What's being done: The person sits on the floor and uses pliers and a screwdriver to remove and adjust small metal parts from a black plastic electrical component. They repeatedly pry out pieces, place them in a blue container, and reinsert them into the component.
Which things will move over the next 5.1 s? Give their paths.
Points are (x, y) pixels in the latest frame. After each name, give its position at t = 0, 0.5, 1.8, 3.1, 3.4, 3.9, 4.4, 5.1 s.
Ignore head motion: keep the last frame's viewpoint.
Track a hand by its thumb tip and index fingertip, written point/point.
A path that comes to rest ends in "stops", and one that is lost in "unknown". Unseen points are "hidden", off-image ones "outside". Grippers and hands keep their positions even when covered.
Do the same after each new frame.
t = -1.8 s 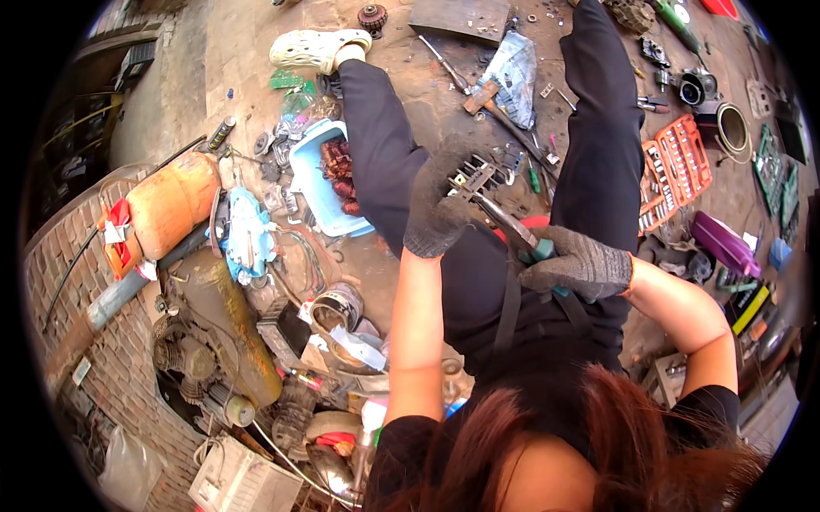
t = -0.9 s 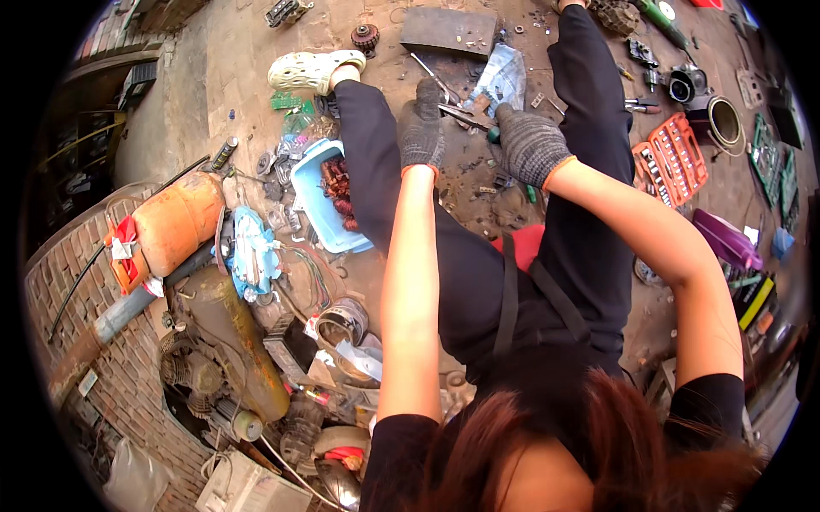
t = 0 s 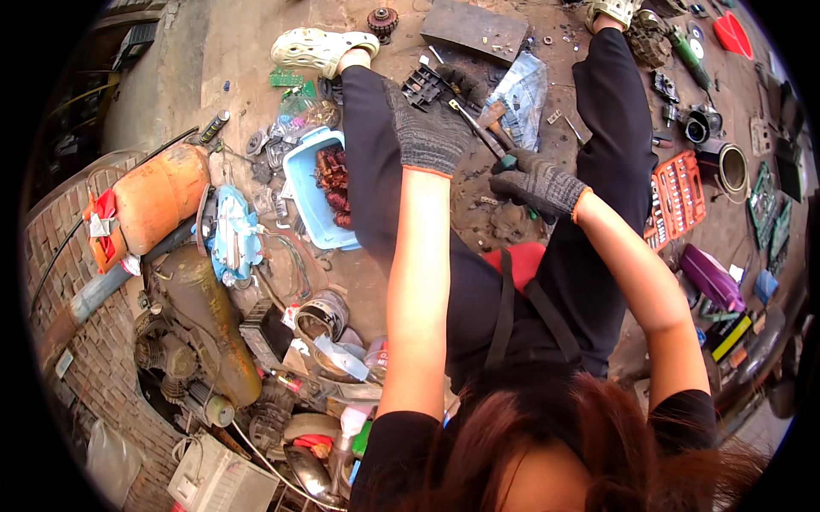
green-handled needle-nose pliers: (493, 147) (494, 139) (518, 128) (518, 264) (528, 293) (522, 251) (510, 180) (489, 158)
black plastic electrical component: (424, 87) (427, 80) (429, 25) (485, 217) (507, 274) (486, 199) (476, 119) (457, 115)
left hand: (388, 84)/(442, 70) (393, 75)/(439, 62) (399, 11)/(439, 16) (432, 217)/(501, 169) (472, 315)/(523, 211) (458, 180)/(470, 178) (451, 91)/(475, 108) (431, 82)/(457, 105)
right hand: (494, 181)/(502, 178) (495, 170)/(494, 170) (506, 143)/(495, 142) (525, 309)/(507, 274) (530, 336)/(517, 309) (518, 273)/(524, 247) (504, 208)/(518, 194) (492, 179)/(504, 167)

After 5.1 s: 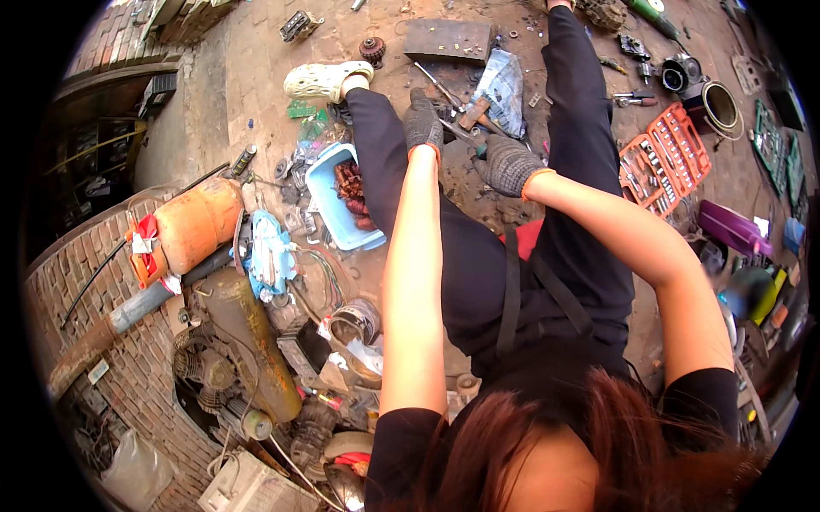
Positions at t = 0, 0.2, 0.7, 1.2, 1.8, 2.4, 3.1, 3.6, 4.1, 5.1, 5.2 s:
green-handled needle-nose pliers: (471, 142) (475, 132) (508, 155) (515, 193) (527, 232) (527, 29) (517, 46) (515, 47) (516, 52) (520, 55) (514, 47)
black plastic electrical component: (439, 113) (443, 129) (425, 125) (415, 175) (402, 228) (479, 149) (474, 123) (482, 121) (487, 126) (492, 131) (494, 132)
left hand: (411, 89)/(438, 105) (415, 87)/(443, 109) (381, 114)/(431, 103) (363, 166)/(421, 136) (348, 223)/(400, 190) (459, 123)/(468, 121) (485, 118)/(477, 113) (493, 117)/(483, 110) (499, 124)/(486, 114) (505, 129)/(491, 120) (506, 129)/(492, 120)
right hand: (477, 159)/(488, 149) (494, 137)/(499, 123) (505, 180)/(518, 164) (508, 219)/(516, 193) (513, 261)/(523, 246) (528, 42)/(545, 39) (523, 55)/(535, 50) stops

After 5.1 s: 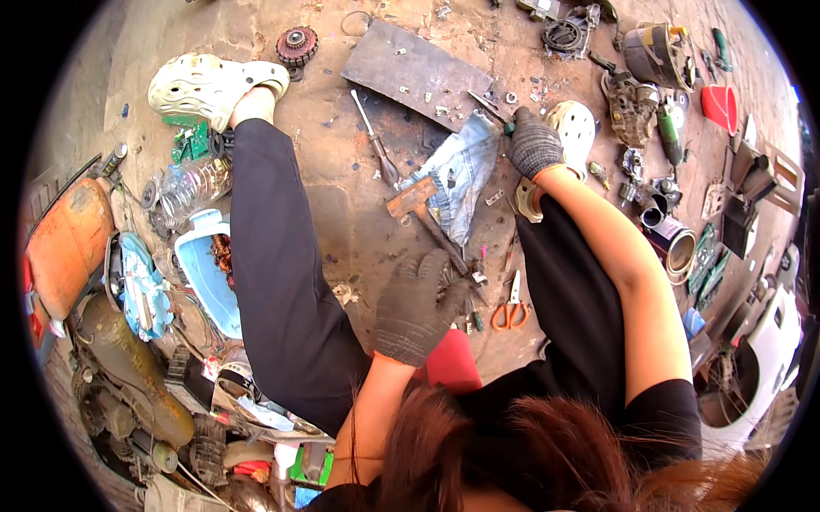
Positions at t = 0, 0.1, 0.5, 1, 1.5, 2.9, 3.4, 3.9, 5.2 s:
green-handled needle-nose pliers: (501, 118) (500, 103) (501, 117) (498, 120) (552, 402) outside outside outside (474, 500)
black plastic electrical component: (442, 279) (445, 281) (448, 280) (448, 285) (402, 393) outside outside outside outside
left hand: (461, 285)/(445, 258) (463, 286)/(446, 258) (463, 285)/(449, 259) (463, 285)/(449, 259) (442, 395)/(432, 365) outside/(470, 509) outside/(464, 499) outside outside
right hand: (506, 126)/(521, 119) (506, 120)/(521, 114) (507, 122)/(520, 115) (504, 129)/(519, 124) (539, 447)/(538, 423) outside outside outside outside/(464, 504)

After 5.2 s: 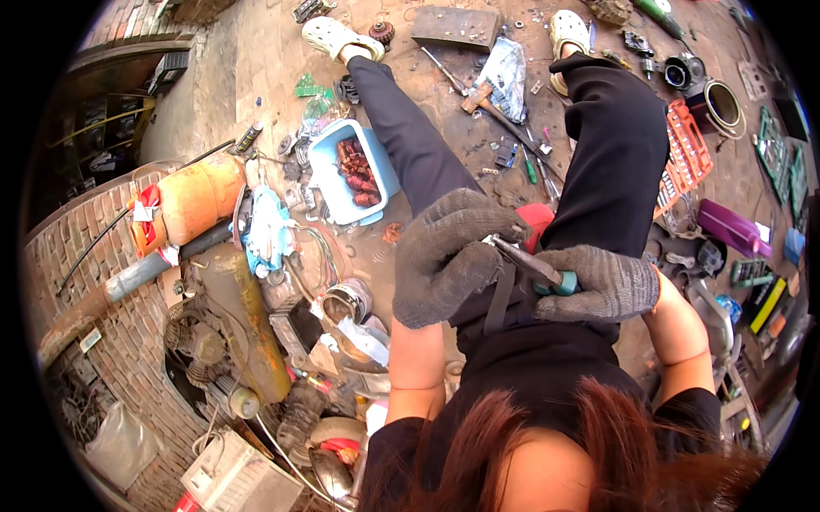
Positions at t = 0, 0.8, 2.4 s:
green-handled needle-nose pliers: (543, 271) (549, 268) (523, 57)
black plastic electrical component: (456, 256) (468, 251) (406, 75)
left hand: (500, 254)/(508, 225) (488, 261)/(515, 219) (383, 76)/(404, 65)
right hand: (543, 314)/(536, 293) (546, 312)/(539, 290) (522, 67)/(537, 61)

